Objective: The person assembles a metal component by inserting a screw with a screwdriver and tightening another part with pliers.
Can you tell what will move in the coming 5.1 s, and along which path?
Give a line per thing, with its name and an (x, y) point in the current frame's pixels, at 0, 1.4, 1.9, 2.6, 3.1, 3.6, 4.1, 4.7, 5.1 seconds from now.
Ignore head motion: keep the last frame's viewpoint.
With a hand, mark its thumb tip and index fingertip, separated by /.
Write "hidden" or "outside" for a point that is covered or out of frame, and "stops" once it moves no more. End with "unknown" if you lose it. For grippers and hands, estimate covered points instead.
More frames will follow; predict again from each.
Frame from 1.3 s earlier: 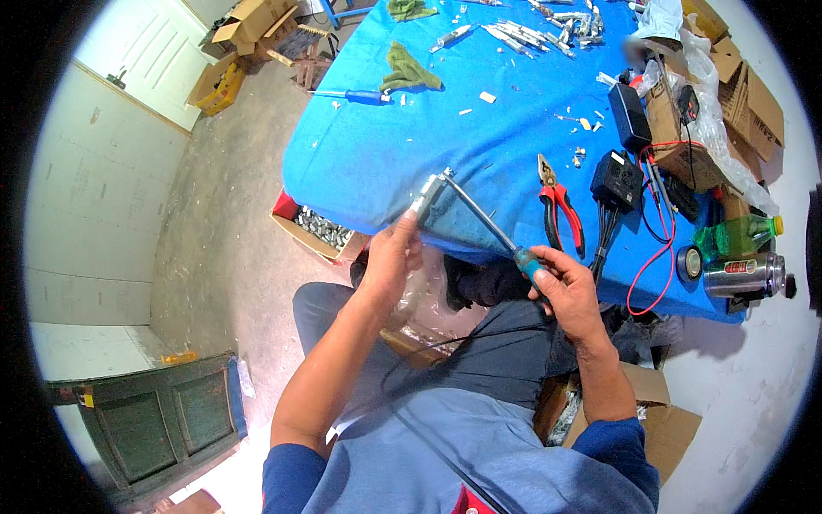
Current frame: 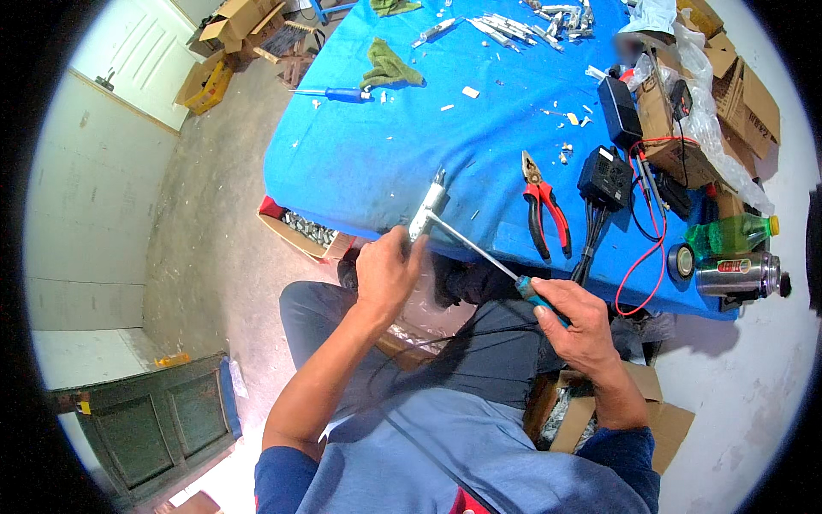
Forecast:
teal-handled screwdriver: (506, 271) (500, 267) (498, 269) (486, 268) (499, 240) (500, 263) (496, 253) (490, 252) (495, 244)
right hand: (543, 310)/(539, 281) (531, 301)/(525, 275) (527, 308)/(524, 274) (510, 306)/(505, 273) (526, 278)/(517, 253) (535, 297)/(523, 269) (535, 277)/(519, 255) (523, 279)/(510, 254) (531, 260)/(515, 244)

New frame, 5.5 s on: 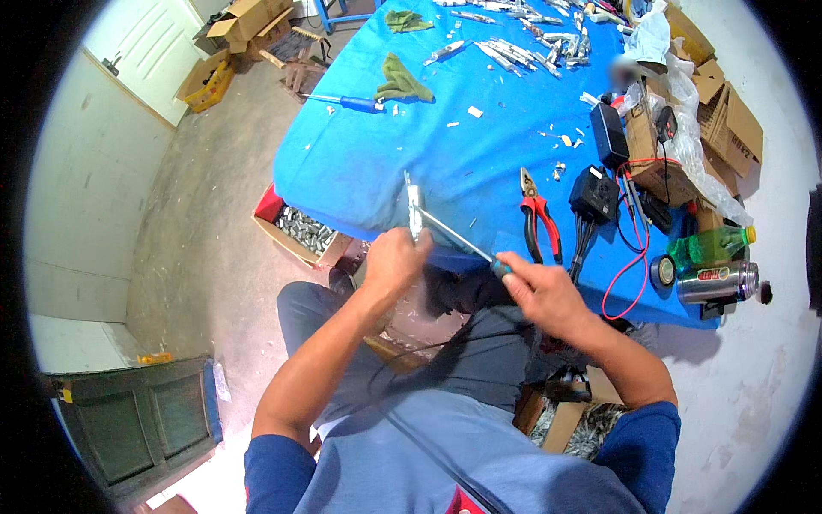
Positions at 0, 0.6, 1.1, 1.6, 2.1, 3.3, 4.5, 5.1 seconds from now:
teal-handled screwdriver: (483, 254) (483, 257) (483, 258) (480, 253) (482, 257) (489, 247) (449, 200) (435, 142)
silver metal hinge component: (415, 209) (416, 213) (414, 211) (412, 210) (414, 214) (414, 213) (416, 279) (433, 222)
left hand: (428, 232)/(408, 252) (420, 236)/(399, 258) (420, 228)/(402, 255) (422, 225)/(399, 258) (423, 228)/(400, 261) (422, 232)/(402, 262) (402, 265)/(420, 306) (403, 241)/(408, 271)
right hand: (509, 280)/(502, 255) (515, 281)/(503, 263) (511, 278)/(498, 262) (506, 279)/(498, 258) (507, 281)/(499, 262) (515, 265)/(505, 251) (429, 242)/(436, 232) (430, 182)/(436, 179)

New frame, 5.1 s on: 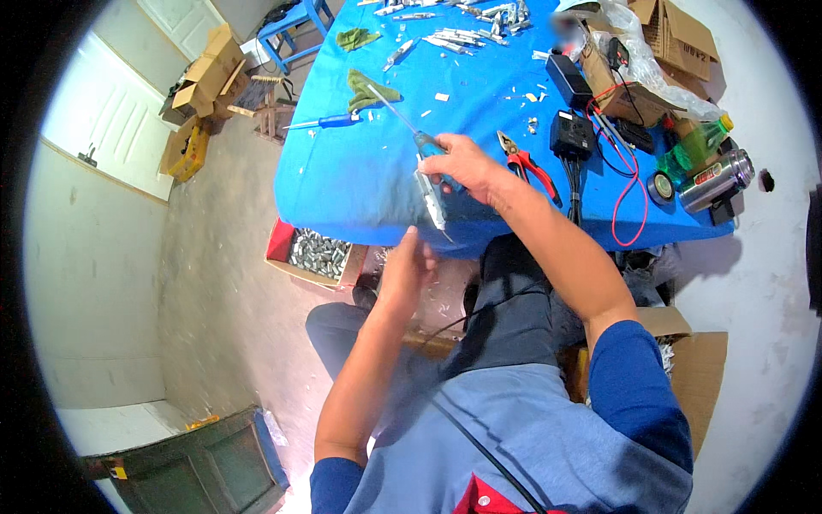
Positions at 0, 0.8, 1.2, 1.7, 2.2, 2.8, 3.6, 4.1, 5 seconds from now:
teal-handled screwdriver: (412, 130) (417, 161) (412, 181) (427, 145) (437, 130) (458, 109) (505, 193) (503, 193) (506, 178)
silver metal hinge component: (432, 202) (408, 183) (404, 188) (416, 179) (446, 168) (432, 161) stops
left hand: (410, 227)/(422, 253) (396, 173)/(387, 190) (393, 179)/(387, 199) (380, 166)/(380, 186) (429, 163)/(409, 165) (423, 180)/(407, 183) stops
right hand: (419, 166)/(423, 162) (438, 194)/(448, 169) (439, 214)/(445, 192) (453, 177)/(455, 165) (472, 157)/(469, 148) (478, 137)/(486, 128) (536, 216)/(527, 196) (536, 211)/(524, 197) (539, 191)/(528, 177)

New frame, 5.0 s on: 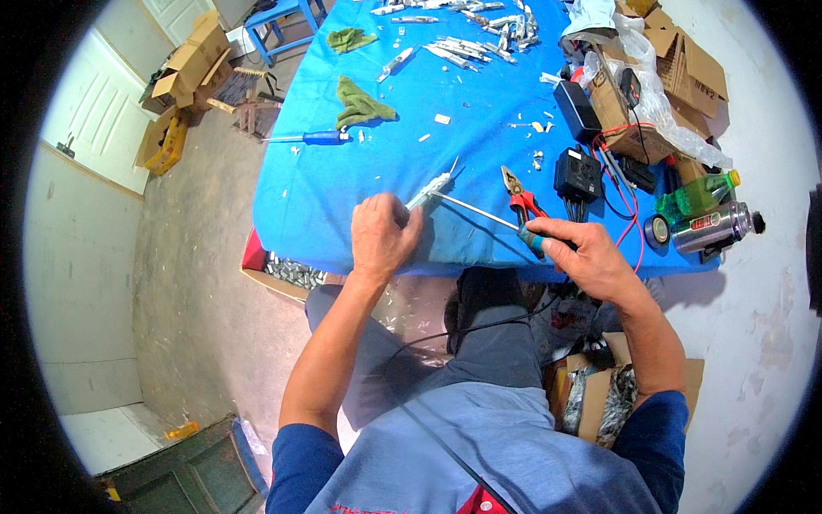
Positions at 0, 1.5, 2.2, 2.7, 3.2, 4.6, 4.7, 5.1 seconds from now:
teal-handled screwdriver: (511, 226) (506, 217) (495, 210) (495, 221) (501, 214) (500, 208) (500, 208) (498, 215)
right hand: (545, 244)/(534, 226) (542, 234)/(528, 219) (528, 231)/(515, 212) (529, 228)/(514, 223) (528, 241)/(518, 216) (529, 225)/(518, 204) (530, 221)/(520, 210) (527, 242)/(517, 218)

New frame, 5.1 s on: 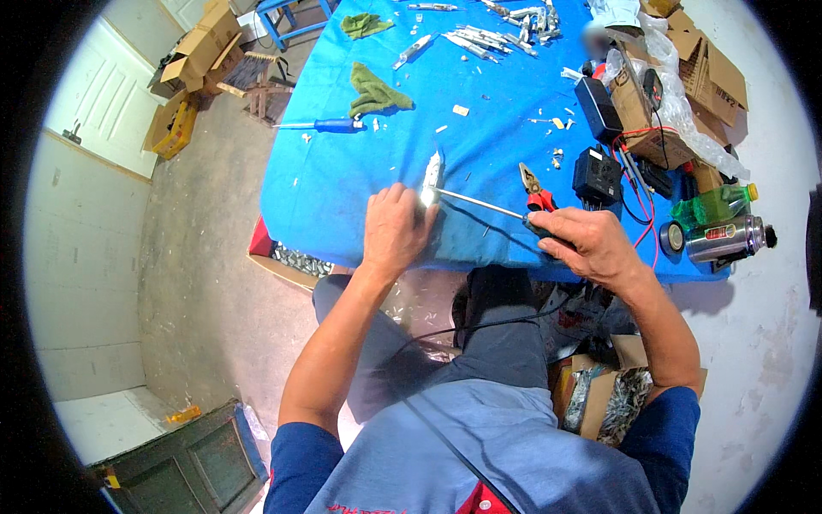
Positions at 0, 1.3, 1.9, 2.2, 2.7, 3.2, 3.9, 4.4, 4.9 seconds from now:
teal-handled screwdriver: (516, 215) (522, 222) (523, 228) (521, 239) (521, 245) (517, 238) stops
silver metal hinge component: (432, 181) (438, 190) (439, 196) (440, 198) (444, 198) (438, 195) stops
right hand: (545, 245)/(535, 219) (552, 244)/(541, 221) (551, 234)/(538, 226) (550, 256)/(541, 240) (548, 272)/(541, 250) (547, 258)/(536, 237) (539, 268)/(532, 243) (546, 258)/(535, 236) (539, 267)/(531, 242)

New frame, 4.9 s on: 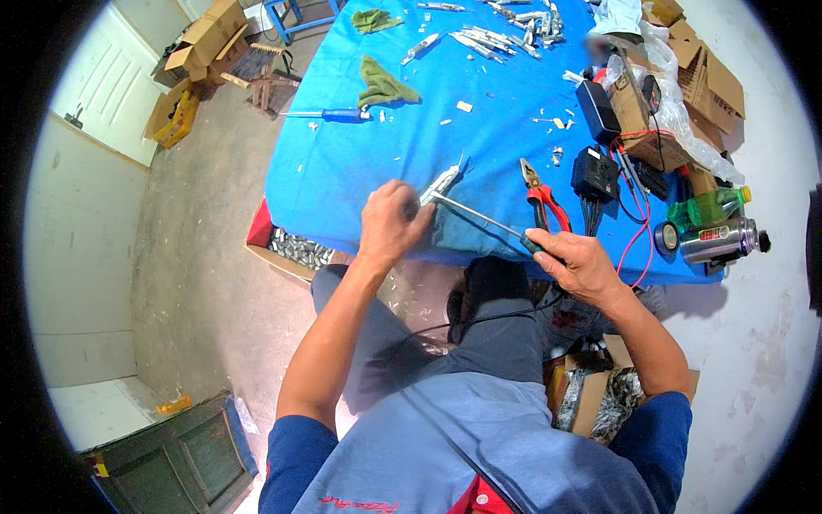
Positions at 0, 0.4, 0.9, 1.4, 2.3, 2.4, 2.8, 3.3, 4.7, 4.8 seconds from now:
teal-handled screwdriver: (514, 233) (514, 233) (509, 239) (460, 170) (433, 186) (426, 187) (496, 143) (507, 296) (497, 288) (499, 286)
silver metal hinge component: (438, 186) (440, 190) (436, 185) (442, 202) (459, 219) (455, 217) (436, 217) (426, 231) (433, 219) (432, 221)
left hand: (427, 208)/(413, 200) (427, 210)/(414, 202) (430, 209)/(413, 205) (438, 224)/(422, 223) (431, 209)/(418, 191) (436, 217)/(422, 197) (429, 231)/(408, 226) (424, 243)/(404, 240) (426, 243)/(409, 248) (426, 245)/(408, 249)
right hand: (537, 258)/(530, 233) (539, 258)/(529, 233) (534, 259)/(528, 245) (450, 224)/(458, 216) (473, 221)/(458, 210) (468, 218)/(455, 207) (502, 179)/(500, 174) (533, 333)/(524, 304) (517, 325)/(512, 296) (522, 320)/(518, 288)

